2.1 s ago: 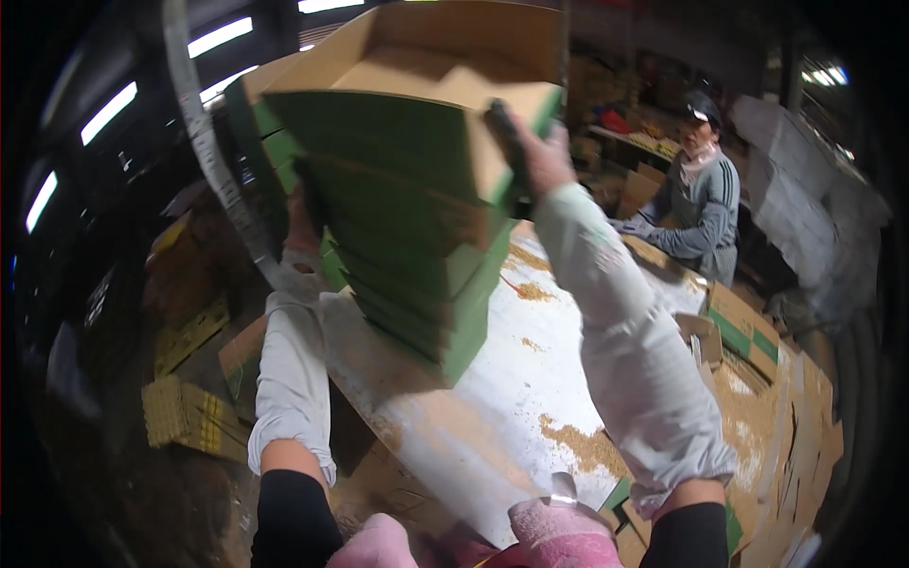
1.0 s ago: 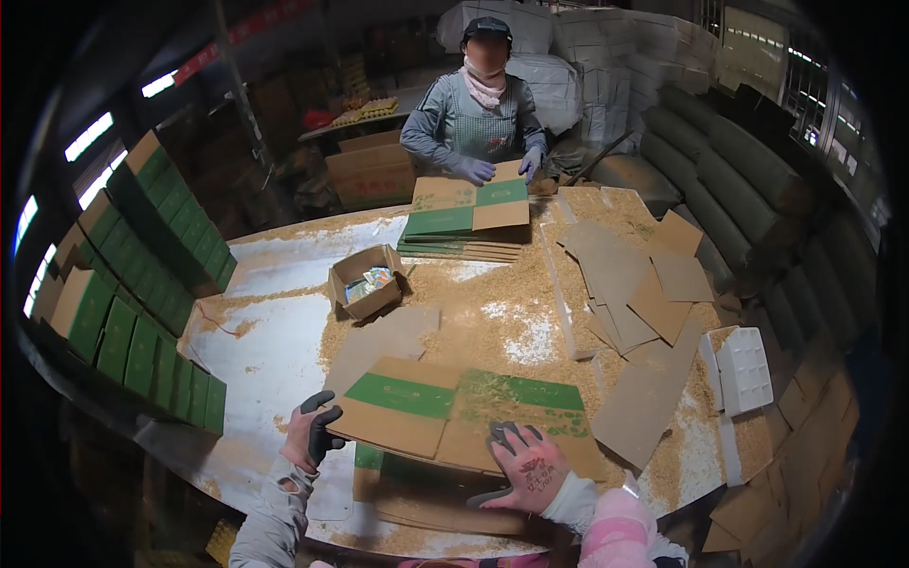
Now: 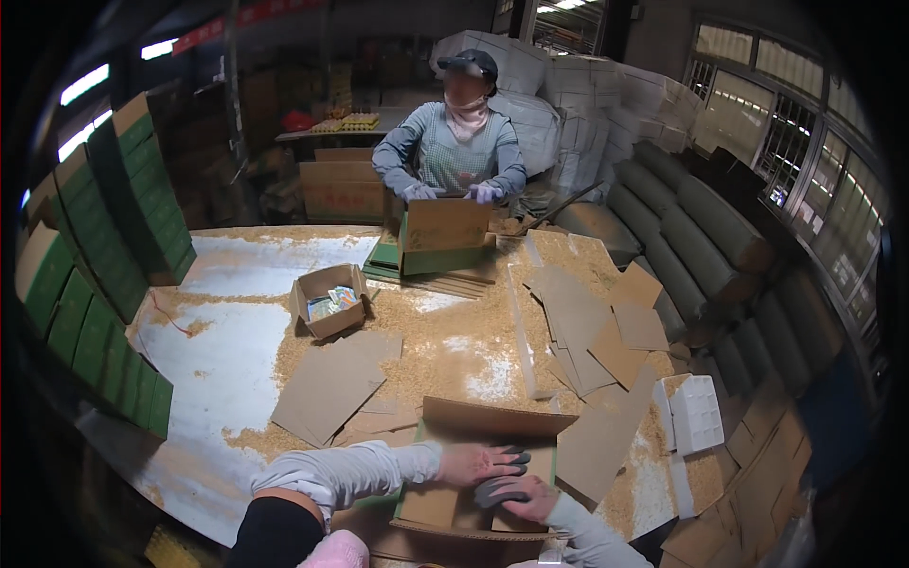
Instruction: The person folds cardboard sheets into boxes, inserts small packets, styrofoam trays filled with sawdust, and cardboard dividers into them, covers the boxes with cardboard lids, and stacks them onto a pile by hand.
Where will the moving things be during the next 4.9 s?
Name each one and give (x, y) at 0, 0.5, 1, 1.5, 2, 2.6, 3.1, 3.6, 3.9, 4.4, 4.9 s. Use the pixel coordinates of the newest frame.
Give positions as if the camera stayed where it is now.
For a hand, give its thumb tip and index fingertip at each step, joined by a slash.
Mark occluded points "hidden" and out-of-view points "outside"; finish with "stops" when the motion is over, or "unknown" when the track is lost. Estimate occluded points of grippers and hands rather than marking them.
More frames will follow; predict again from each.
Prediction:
green and brown cardboard box: (480, 471) (482, 475) (489, 499) (435, 494) (462, 491) (464, 507) (489, 498) (484, 496) (504, 493) stops
styrofoam tray filled with sawdust: (696, 483) (696, 483) (696, 483) (686, 503) (649, 515) (503, 473) (486, 500) (494, 498) stops
brown cardboard sheet: (596, 447) (596, 447) (596, 447) (596, 447) (596, 447) (596, 447) (596, 447) (592, 459) (678, 454) (694, 384) (598, 366)
brown cardboard sheet: (629, 393) (629, 393) (629, 393) (629, 393) (629, 393) (629, 393) (629, 393) (629, 393) (688, 369) (508, 340) (495, 402)
left hand: (494, 479)/(525, 471) (442, 429)/(432, 378) (376, 477)/(379, 462) (369, 453)/(365, 432) (395, 457)/(388, 427) (423, 431)/(429, 426) (435, 457)/(434, 437) (429, 460)/(429, 442) (486, 454)/(495, 416) (492, 360)/(489, 347) (394, 296)/(387, 293)
right hand: (508, 515)/(493, 502) (518, 495)/(563, 463) (513, 499)/(531, 499) (709, 523)/(705, 524) (692, 516)/(684, 506) (570, 482)/(562, 470) (514, 488)/(511, 472) (623, 479)/(623, 486) (707, 472)/(710, 463) (725, 422)/(727, 408) (641, 406)/(645, 397)

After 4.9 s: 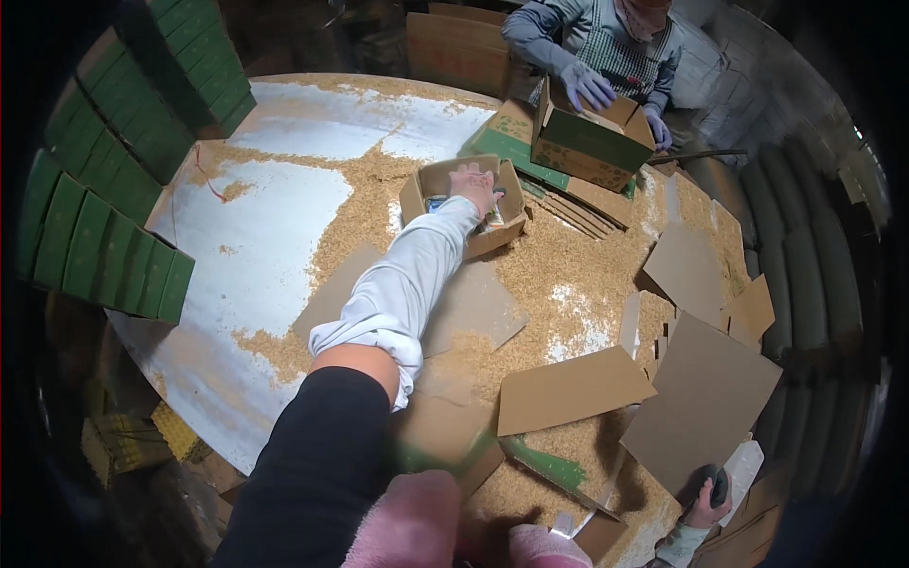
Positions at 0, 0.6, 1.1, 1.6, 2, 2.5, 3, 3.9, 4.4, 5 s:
green and brown cardboard box: (551, 504) (551, 504) (524, 509) (516, 456) (506, 439) hidden hidden (70, 157) (78, 152) hidden
green and brown cardboard box: (54, 230) (54, 230) (54, 230) (54, 230) (54, 230) (54, 230) (54, 230) (54, 230) (54, 230) (107, 119)
stack of green boxes: (125, 264) (125, 264) (125, 264) (125, 264) (125, 264) (125, 264) (125, 264) (125, 264) (125, 264) (143, 149)
brown cardboard sheet: (699, 405) (782, 403) (534, 521) (522, 484) (504, 486) hidden hidden hidden hidden hidden
small colorful packet: (480, 210) (646, 438) hidden hidden hidden hidden hidden hidden hidden hidden
left hand: (497, 194)/(488, 186) (589, 441)/(613, 423) (477, 478)/(481, 443) (423, 418)/(449, 434) (415, 451)/(418, 420) unknown
right hand: (709, 479)/(716, 468) (768, 496)/(775, 486) (516, 567)/(523, 562) (564, 521)/(581, 498) (540, 523)/(580, 474) unknown

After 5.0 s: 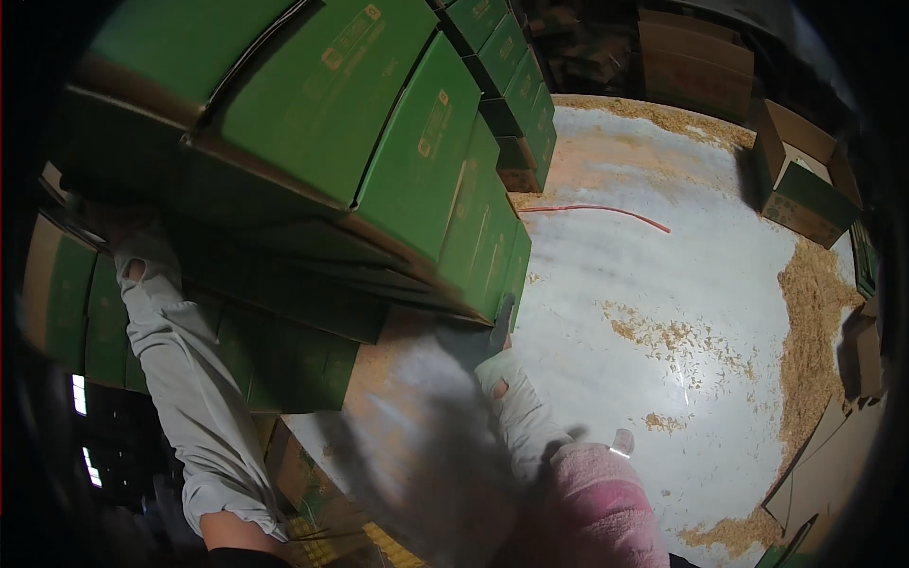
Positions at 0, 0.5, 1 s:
stack of green boxes: (426, 234) (434, 173) (434, 173)
right hand: (508, 302)/(465, 297) (550, 392)/(521, 380) unknown

